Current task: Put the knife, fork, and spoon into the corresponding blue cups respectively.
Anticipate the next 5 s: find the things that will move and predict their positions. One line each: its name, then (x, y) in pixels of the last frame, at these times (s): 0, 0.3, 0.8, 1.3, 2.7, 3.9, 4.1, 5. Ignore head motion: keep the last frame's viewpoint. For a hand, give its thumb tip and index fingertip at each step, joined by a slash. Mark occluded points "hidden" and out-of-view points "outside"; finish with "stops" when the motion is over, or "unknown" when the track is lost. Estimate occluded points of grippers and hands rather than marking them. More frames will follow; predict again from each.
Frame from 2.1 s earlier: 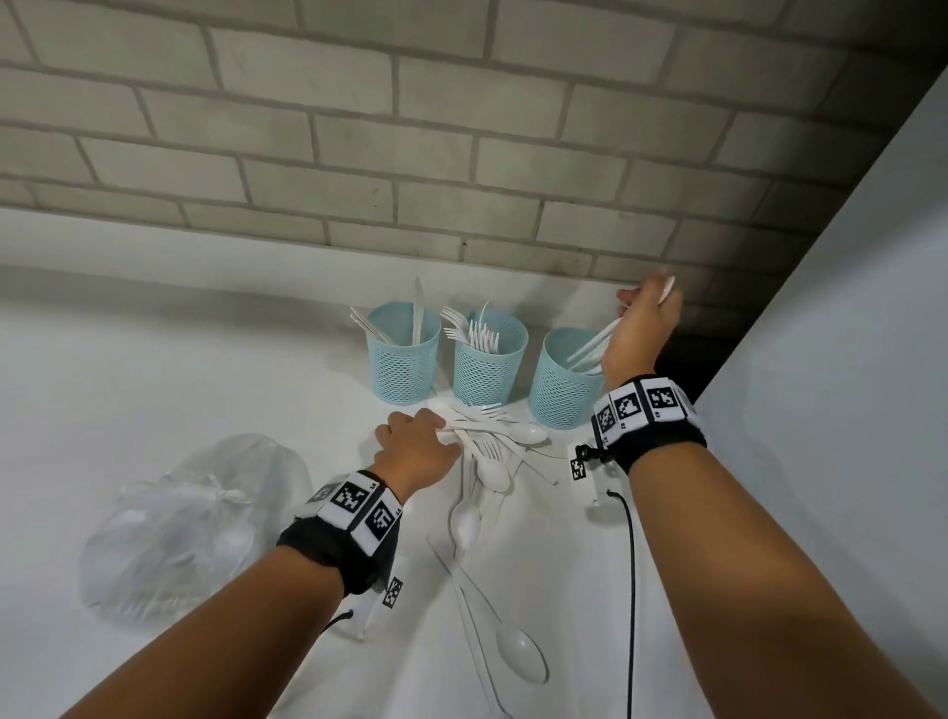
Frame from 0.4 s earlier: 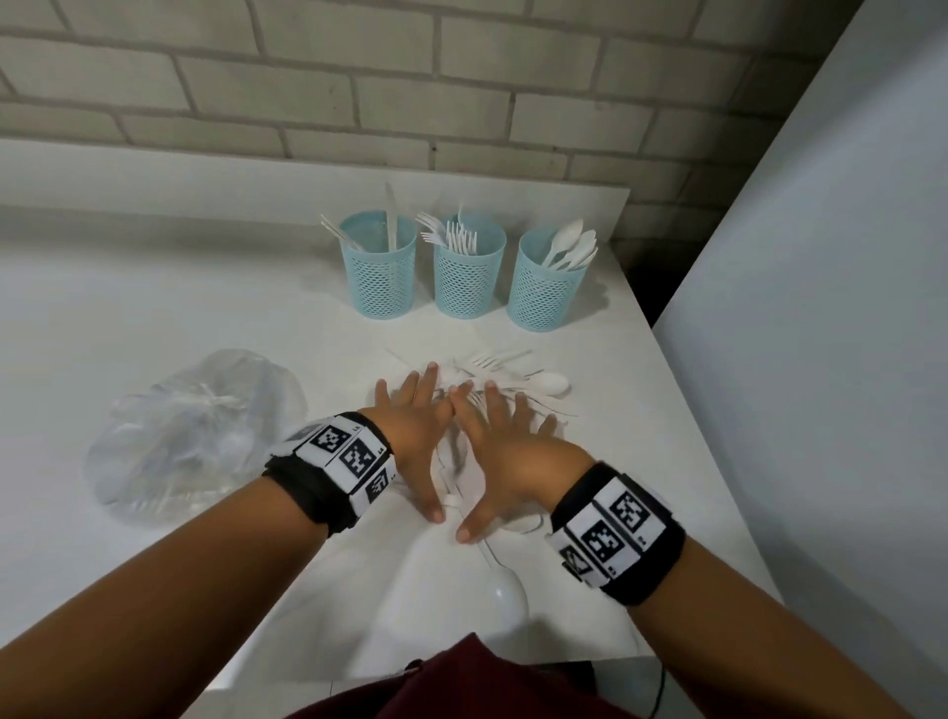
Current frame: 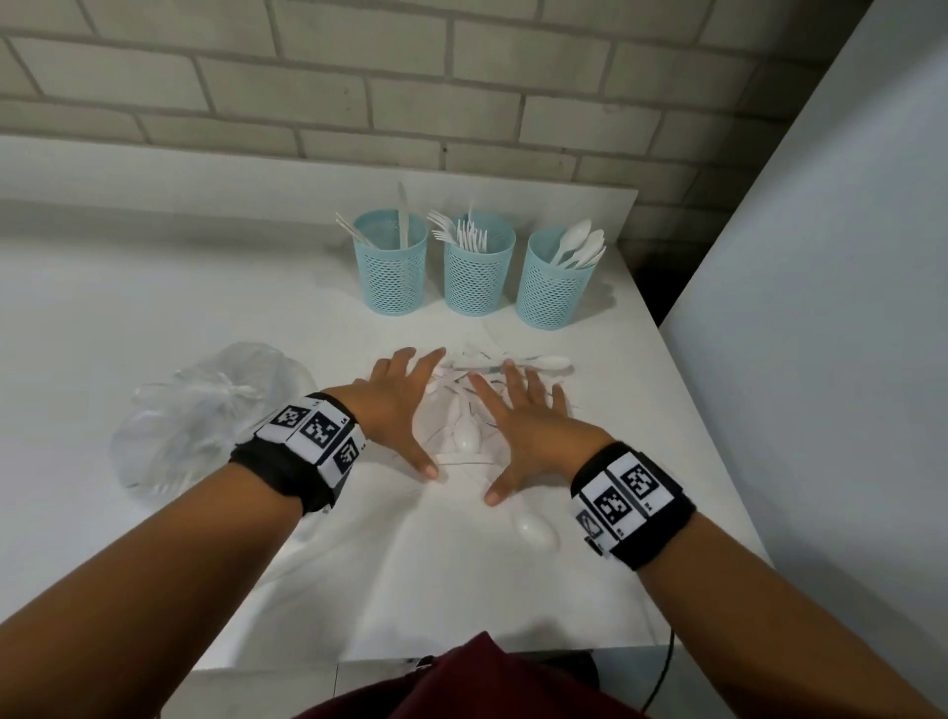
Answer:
bunch of white plastic cutlery: (467, 403) (470, 392) (461, 377) (468, 355) (470, 342) (461, 337) (456, 333) (443, 326)
left hand: (434, 483)/(440, 348) (363, 547)/(373, 443) (424, 440)/(401, 445) (438, 383)/(440, 387) (433, 297)/(459, 306) (494, 322)/(496, 316) (487, 318)/(491, 312) (469, 311)/(470, 306)
right hand: (488, 509)/(475, 372) (497, 462)/(485, 336) (488, 415)/(483, 330) (488, 363)/(479, 348) (498, 274)/(494, 299) (494, 252)/(474, 275) (483, 283)/(491, 300) (513, 269)/(536, 306)

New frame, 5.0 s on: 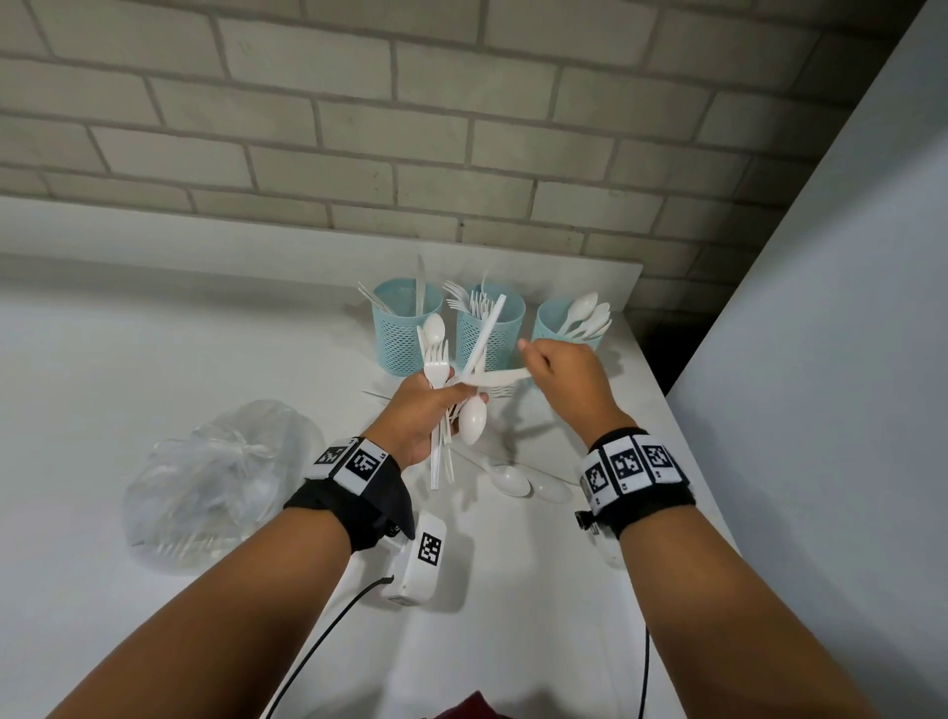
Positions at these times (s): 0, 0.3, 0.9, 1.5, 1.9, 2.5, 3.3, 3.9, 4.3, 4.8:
bunch of white plastic cutlery: (453, 393) (456, 387) (462, 424) (472, 419) (464, 412) (421, 392) (408, 394) (438, 395) (435, 390) (447, 395)
white plastic knife: (501, 377) (519, 299) (466, 323) (492, 307) (480, 303) (507, 229) (432, 281) (436, 293) stops
white plastic fork: hidden hidden hidden hidden hidden hidden hidden hidden (483, 358) (485, 293)
left hand: (479, 379)/(480, 374) (487, 385)/(486, 362) (495, 441)/(510, 412) (499, 430)/(506, 416) (494, 425)/(500, 414) (441, 394)/(450, 384) (433, 394)/(434, 382) (467, 386)/(471, 376) (464, 391)/(469, 377) (461, 394)/(468, 377)
right hand: (522, 340)/(544, 376) (531, 322)/(534, 350) (466, 355)/(469, 363) (486, 328)/(483, 350) (469, 339)/(467, 354) (490, 211)/(478, 215) (431, 246)/(427, 225) (460, 323)/(476, 328) (511, 311)/(526, 338) (480, 330)/(473, 349)

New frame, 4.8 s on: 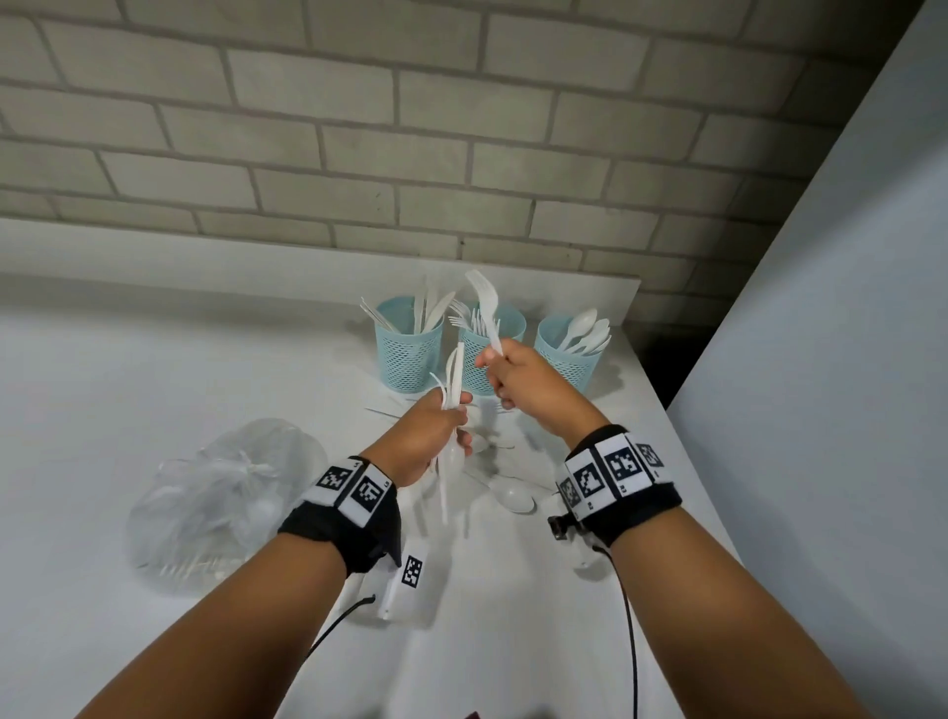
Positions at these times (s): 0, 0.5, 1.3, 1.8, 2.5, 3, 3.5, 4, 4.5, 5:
bunch of white plastic cutlery: (450, 412) (459, 392) (459, 371) (443, 361) (444, 367) (446, 355) (519, 407) (633, 295) hidden hidden
white plastic fork: (487, 311) (485, 324) (554, 280) (541, 281) (512, 297) (493, 308) stops
left hand: (464, 411)/(470, 394) (475, 407)/(475, 400) (471, 377)/(473, 382) (451, 372)/(463, 358) (452, 352)/(465, 353) (466, 364)/(474, 342) (521, 405)/(544, 381) (470, 465)/(454, 396) (466, 469)/(457, 386) (475, 469)/(470, 411)
right hand: (483, 347)/(476, 367) (474, 364)/(477, 378) (561, 270)/(575, 254) (510, 289)/(525, 272) (467, 294)/(489, 270) (520, 347)/(510, 343) (528, 375)/(518, 362) (651, 257)/(658, 264) (599, 274)/(606, 264) (521, 467)/(536, 446)

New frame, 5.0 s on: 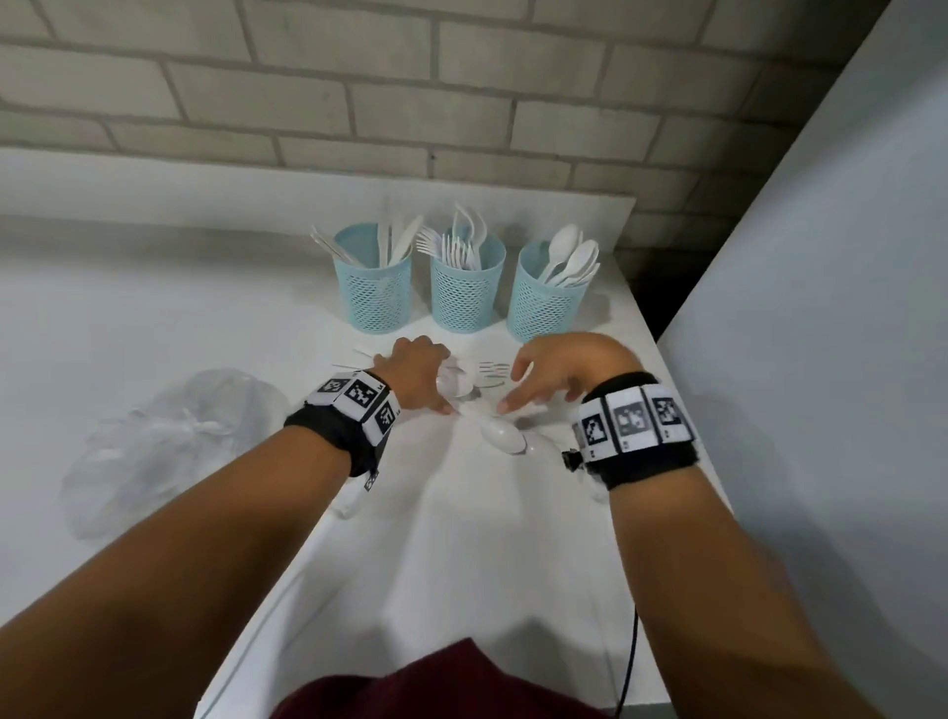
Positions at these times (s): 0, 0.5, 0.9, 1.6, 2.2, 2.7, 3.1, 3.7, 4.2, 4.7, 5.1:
bunch of white plastic cutlery: (477, 397) (484, 402) (481, 401) (463, 382) (452, 366) (446, 363) (439, 365) (433, 358) (423, 353) (393, 333) (393, 329)
white plastic knives: hidden hidden hidden hidden (485, 333) (479, 341) (482, 344) (504, 335) (498, 334) (488, 300) (503, 331)
left hand: (453, 413)/(446, 351) (459, 421)/(454, 391) (446, 420)/(442, 398) (455, 368)/(457, 380) (459, 340)/(484, 341) (467, 371)/(478, 342) (465, 368)/(468, 342) (465, 362)/(467, 345) (455, 360)/(455, 345) (406, 306)/(421, 300) (398, 295)/(416, 283)
right hand: (499, 411)/(517, 388) (504, 433)/(512, 416) (506, 434)/(520, 420) (494, 374)/(484, 377) (461, 333)/(457, 329) (454, 332)/(452, 328) (463, 324)/(455, 332) (479, 314)/(484, 319) (541, 271)/(546, 268) (484, 281)/(477, 331) (470, 296)/(445, 343)

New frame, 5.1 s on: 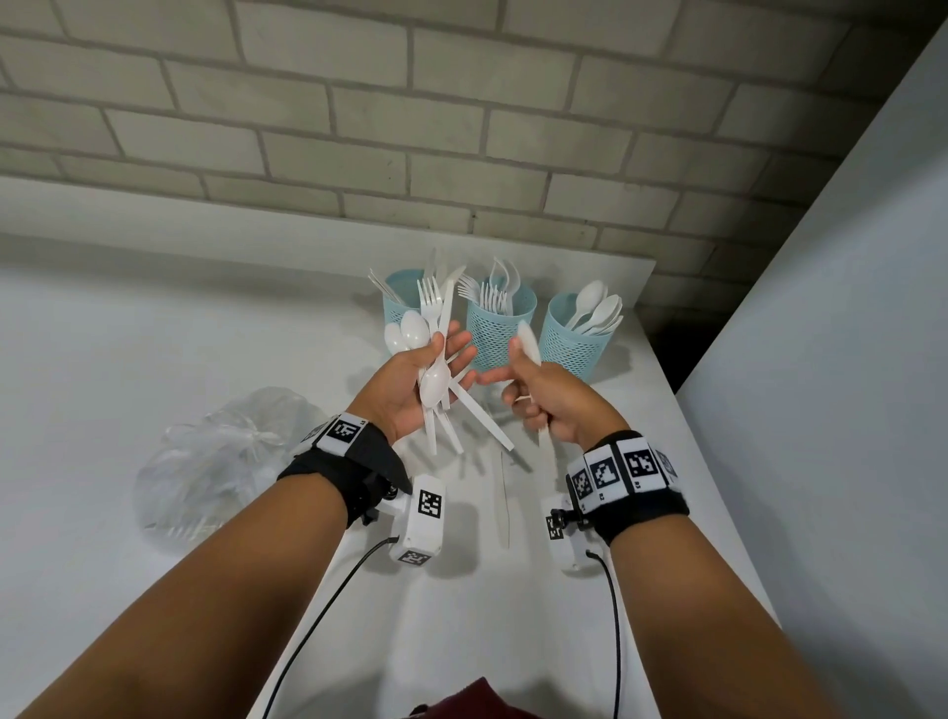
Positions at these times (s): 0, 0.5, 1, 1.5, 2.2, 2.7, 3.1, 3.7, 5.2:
bunch of white plastic cutlery: (432, 363) (441, 364) (417, 361) (409, 365) (431, 374) (461, 396) (462, 410) (460, 407) (446, 379)
white plastic knives: (533, 371) (516, 393) (517, 363) (466, 242) (441, 281) stops
white plastic forks: hidden hidden hidden hidden (440, 329) (501, 356) (502, 367) (501, 357) (506, 288)
white plastic spoon: hidden hidden hidden hidden hidden (469, 425) (470, 446) (466, 431) (461, 390)
left hand: (443, 332)/(459, 323) (461, 350)/(466, 330) (438, 352)/(446, 345) (431, 354)/(440, 351) (455, 368)/(464, 351) (490, 394)/(506, 385) (501, 423)/(515, 404) (496, 413)/(512, 399) (484, 361)/(497, 363)
right hand: (506, 337)/(480, 378) (473, 407)/(479, 412) (489, 343)/(478, 358) (453, 206)/(435, 214) (463, 273)/(472, 274) (493, 346)/(493, 334) (483, 379)/(472, 360) (484, 346)/(488, 347) (473, 325)/(497, 347)

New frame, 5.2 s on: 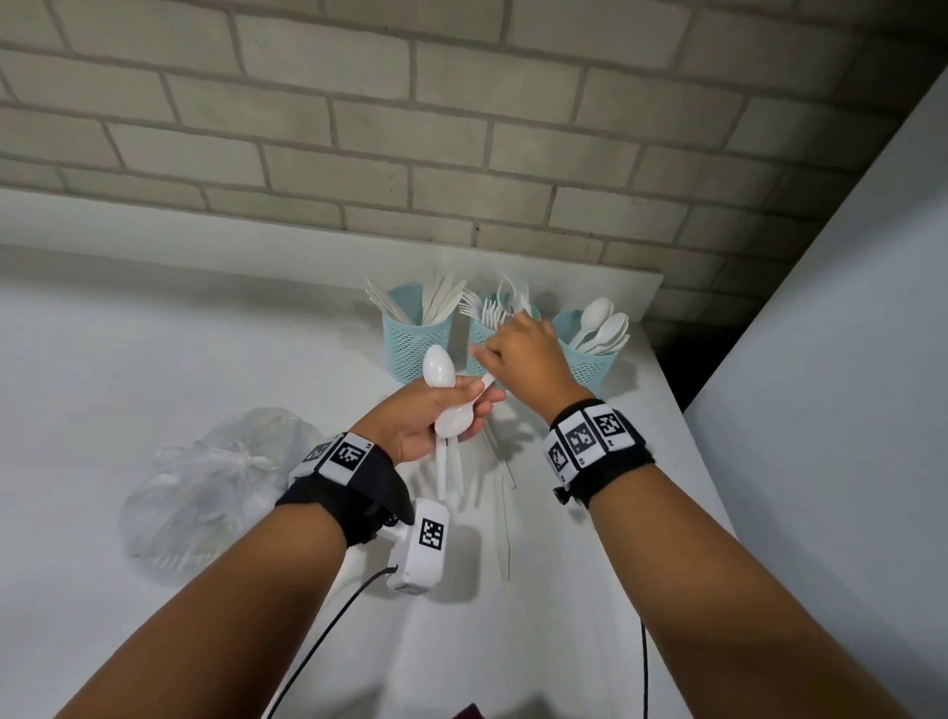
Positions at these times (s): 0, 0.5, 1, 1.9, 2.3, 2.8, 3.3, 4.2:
bunch of white plastic cutlery: (444, 403) (434, 420) (458, 408) (536, 360) (623, 301) (603, 331) stops
white plastic spoon: (461, 412) (492, 382) (491, 368) hidden hidden hidden hidden hidden
white plastic knife: (501, 526) (501, 526) (501, 526) (501, 526) (501, 526) (501, 526) (489, 489) (472, 445)
white plastic spoon: (498, 448) (498, 448) (498, 448) (498, 448) (498, 448) (498, 448) (520, 420) (486, 438)
left hand: (485, 384)/(498, 386) (464, 369)/(471, 389) (468, 397)/(476, 384) (490, 371)/(508, 378) (476, 405)/(489, 402) (498, 464)/(468, 481) (490, 505)/(473, 510) (474, 446)/(490, 454)
right hand: (473, 345)/(498, 367) (522, 345)/(539, 386) (490, 391)/(488, 401) (522, 362)/(509, 362) (589, 303)/(597, 299) (490, 369)/(484, 358) (536, 434)/(522, 423) (479, 448)/(486, 444)

